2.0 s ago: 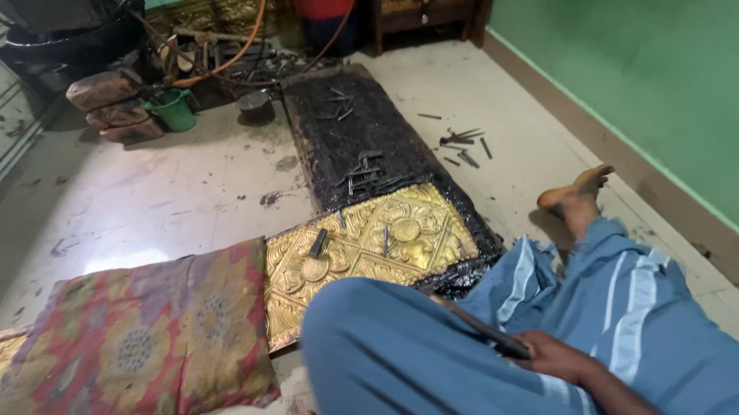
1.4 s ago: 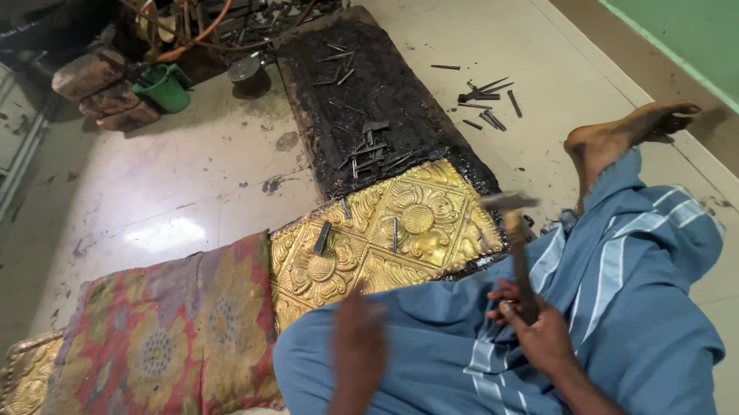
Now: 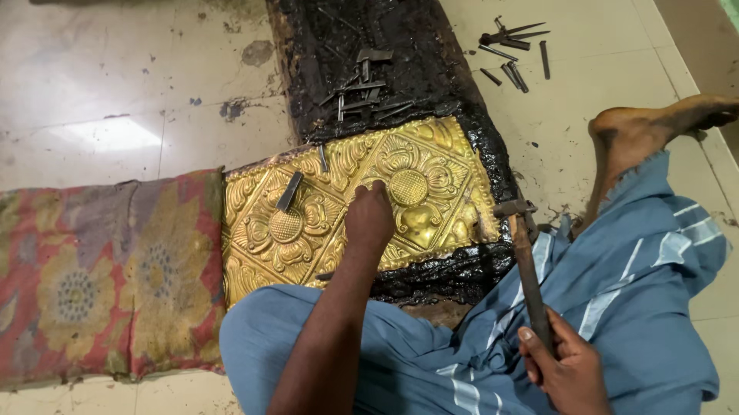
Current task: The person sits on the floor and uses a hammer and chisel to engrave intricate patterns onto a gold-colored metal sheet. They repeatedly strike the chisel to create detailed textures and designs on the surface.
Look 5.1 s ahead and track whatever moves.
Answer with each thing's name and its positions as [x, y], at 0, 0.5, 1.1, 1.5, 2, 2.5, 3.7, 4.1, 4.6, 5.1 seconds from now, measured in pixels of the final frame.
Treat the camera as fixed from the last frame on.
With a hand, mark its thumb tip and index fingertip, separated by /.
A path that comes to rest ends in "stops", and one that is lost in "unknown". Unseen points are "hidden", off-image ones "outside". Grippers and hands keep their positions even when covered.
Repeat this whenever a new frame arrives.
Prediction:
wooden-handled hammer: [529, 274] [509, 247] [443, 191] [425, 194] [442, 175] [501, 174] [450, 182] [426, 193] [430, 185] [494, 164]
thin steel chisel: [379, 200] [374, 184] [380, 190] [382, 190] [385, 191] [382, 188] [379, 188] [381, 192] [379, 188] [380, 195]
left hand: [382, 199]/[381, 188] [396, 179]/[387, 175] [396, 188]/[400, 180] [398, 189]/[400, 182] [400, 188]/[404, 182] [399, 192]/[401, 185] [396, 190]/[393, 183] [395, 186]/[398, 188] [396, 188]/[396, 183] [397, 199]/[400, 192]
right hand: [525, 333]/[529, 309] [537, 312]/[542, 282] [492, 257]/[482, 208] [486, 252]/[467, 211] [502, 249]/[485, 209] [508, 248]/[496, 208] [499, 248]/[488, 197] [492, 251]/[467, 209] [493, 244]/[468, 202] [500, 230]/[492, 197]

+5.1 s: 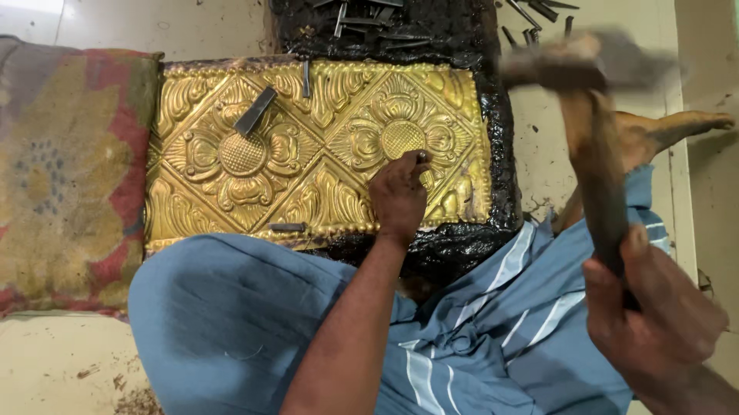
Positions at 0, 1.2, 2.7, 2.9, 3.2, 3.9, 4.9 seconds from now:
wooden-handled hammer: [600, 173] [502, 188] [588, 213] [529, 198] [483, 199] [491, 205] [485, 215]
thin steel chisel: [419, 161] [427, 167] [414, 161] [423, 160] [426, 173] [427, 175] [427, 182]
right hand: [573, 246]/[590, 213] [548, 268]/[556, 237] [572, 278]/[597, 241] [550, 270]/[573, 220] [529, 264]/[534, 223] [529, 275]/[528, 234] [525, 279]/[528, 242]

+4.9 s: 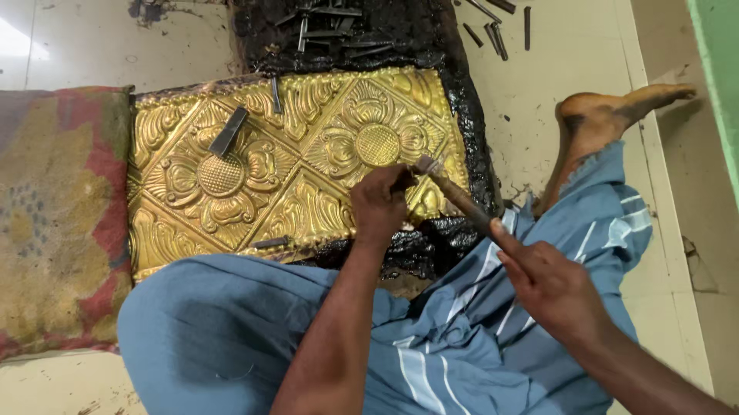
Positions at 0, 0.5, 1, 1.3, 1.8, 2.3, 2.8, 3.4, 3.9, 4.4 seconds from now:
wooden-handled hammer: [464, 204] [564, 222] [469, 204] [475, 200] [470, 193] [516, 224] [506, 198] [492, 195] [464, 191] [512, 224]
thin steel chisel: [406, 176] [409, 170] [403, 171] [405, 165] [409, 167] [408, 169] [406, 158] [404, 156] [405, 164] [410, 166]
right hand: [509, 263]/[507, 227] [548, 257]/[561, 229] [508, 265]/[508, 231] [518, 254]/[521, 222] [513, 264]/[516, 231] [521, 261]/[534, 230] [514, 256]/[522, 225] [511, 256]/[518, 226] [506, 255]/[507, 218] [522, 257]/[533, 234]

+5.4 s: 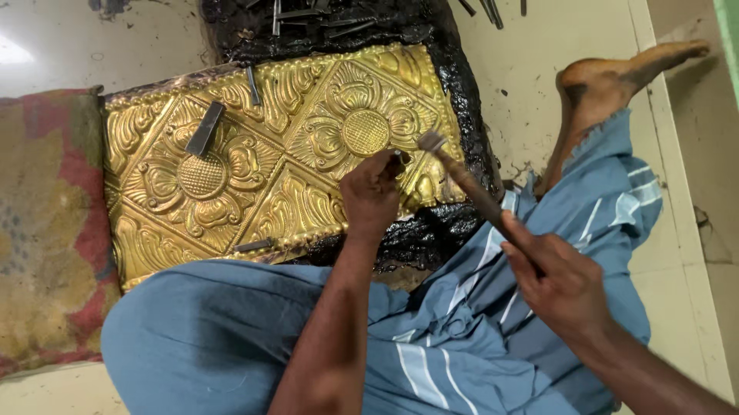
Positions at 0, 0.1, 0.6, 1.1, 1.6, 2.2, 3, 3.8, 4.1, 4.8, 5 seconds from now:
wooden-handled hammer: [476, 193] [526, 188] [460, 188] [511, 220] [517, 196] [563, 159] [465, 181] [535, 183] [510, 185] [506, 193] [484, 203]
thin steel chisel: [395, 160] [384, 145] [393, 156] [402, 151] [401, 151] [396, 148] [398, 154] [406, 155] stops
left hand: [389, 158]/[397, 144] [389, 160]/[393, 145] [387, 162]/[397, 146] [394, 155]/[399, 143] [401, 150]/[404, 142] [393, 152]/[396, 141] [390, 158]/[402, 145] [395, 165]/[409, 150] [395, 159]/[408, 157] [399, 162]/[408, 155] [398, 152]/[409, 145]
right hand: [515, 250]/[521, 218] [525, 249]/[541, 214] [506, 254]/[501, 214] [527, 264]/[539, 230] [538, 257]/[552, 214] [545, 231]/[565, 190] [512, 254]/[514, 212] [529, 252]/[550, 210] [526, 258]/[543, 218] [510, 258]/[525, 221] [510, 267]/[520, 228]

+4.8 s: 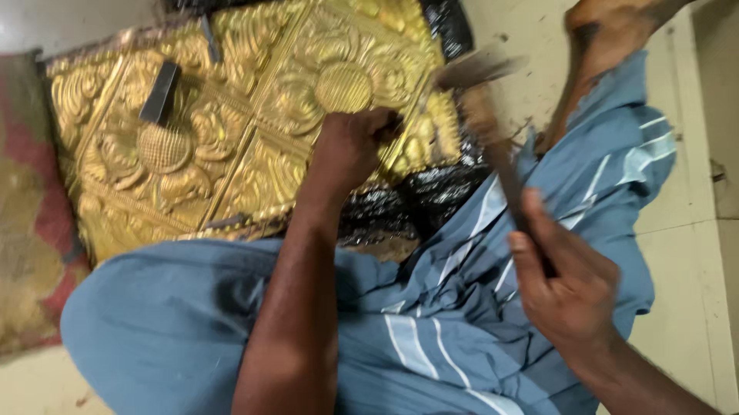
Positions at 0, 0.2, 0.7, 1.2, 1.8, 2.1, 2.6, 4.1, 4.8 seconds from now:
wooden-handled hammer: [501, 159] [478, 171] [526, 178] [494, 182] [533, 159] [519, 174] [500, 173] [587, 138] [468, 155]
thin steel chisel: [393, 122] [390, 119] [379, 108] [388, 113] [333, 76] [387, 103] [387, 108] [389, 111] [388, 118]
left hand: [384, 127]/[394, 119] [381, 117]/[393, 107] [383, 114]/[383, 110] [380, 111]/[387, 117] [365, 93]/[366, 89] [393, 111]/[394, 100] [391, 116]/[396, 117] [391, 120]/[393, 108] [383, 124]/[393, 112]
right hand: [506, 232]/[522, 191] [507, 240]/[518, 198] [519, 249]/[545, 201] [504, 249]/[521, 198] [530, 237]/[548, 188] [521, 247]/[537, 201] [510, 249]/[522, 203] [539, 207]/[559, 168] [521, 207]/[527, 159]

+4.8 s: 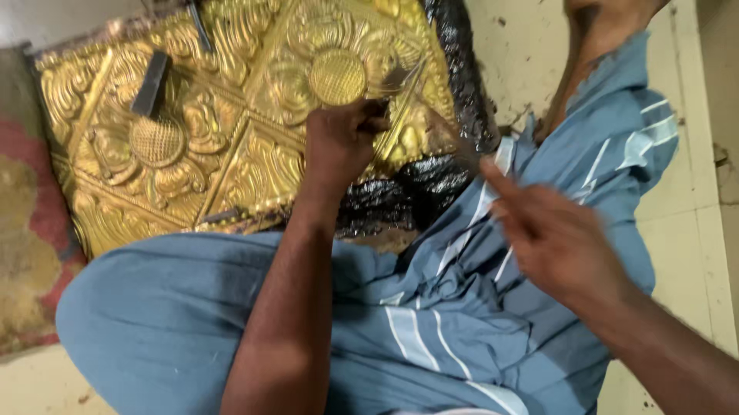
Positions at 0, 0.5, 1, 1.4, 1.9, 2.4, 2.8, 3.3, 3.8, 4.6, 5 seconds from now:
wooden-handled hammer: [460, 148] [571, 129] [522, 127] [485, 130] [523, 143] [542, 148] [448, 147] [547, 137] [468, 136] [465, 253] [458, 184]
thin steel chisel: [380, 111] [381, 109] [382, 114] [383, 110] [346, 96] [370, 115] [376, 110] [368, 108] [356, 112] [313, 107] [354, 111]
left hand: [374, 117]/[385, 105] [377, 115]/[383, 109] [379, 115]/[385, 104] [383, 119]/[383, 109] [366, 102]/[364, 93] [372, 113]/[371, 100] [379, 113]/[373, 101] [372, 116]/[367, 106] [354, 104]/[357, 97] [325, 112]/[320, 97] [357, 117]/[361, 103]
right hand: [513, 200]/[519, 151] [530, 201]/[550, 150] [524, 201]/[540, 151] [522, 199]/[534, 153] [518, 210]/[540, 161] [524, 202]/[540, 162] [510, 197]/[513, 169] [521, 196]/[535, 167] [505, 205]/[512, 170] [477, 294]/[469, 258] [465, 256]/[478, 211]

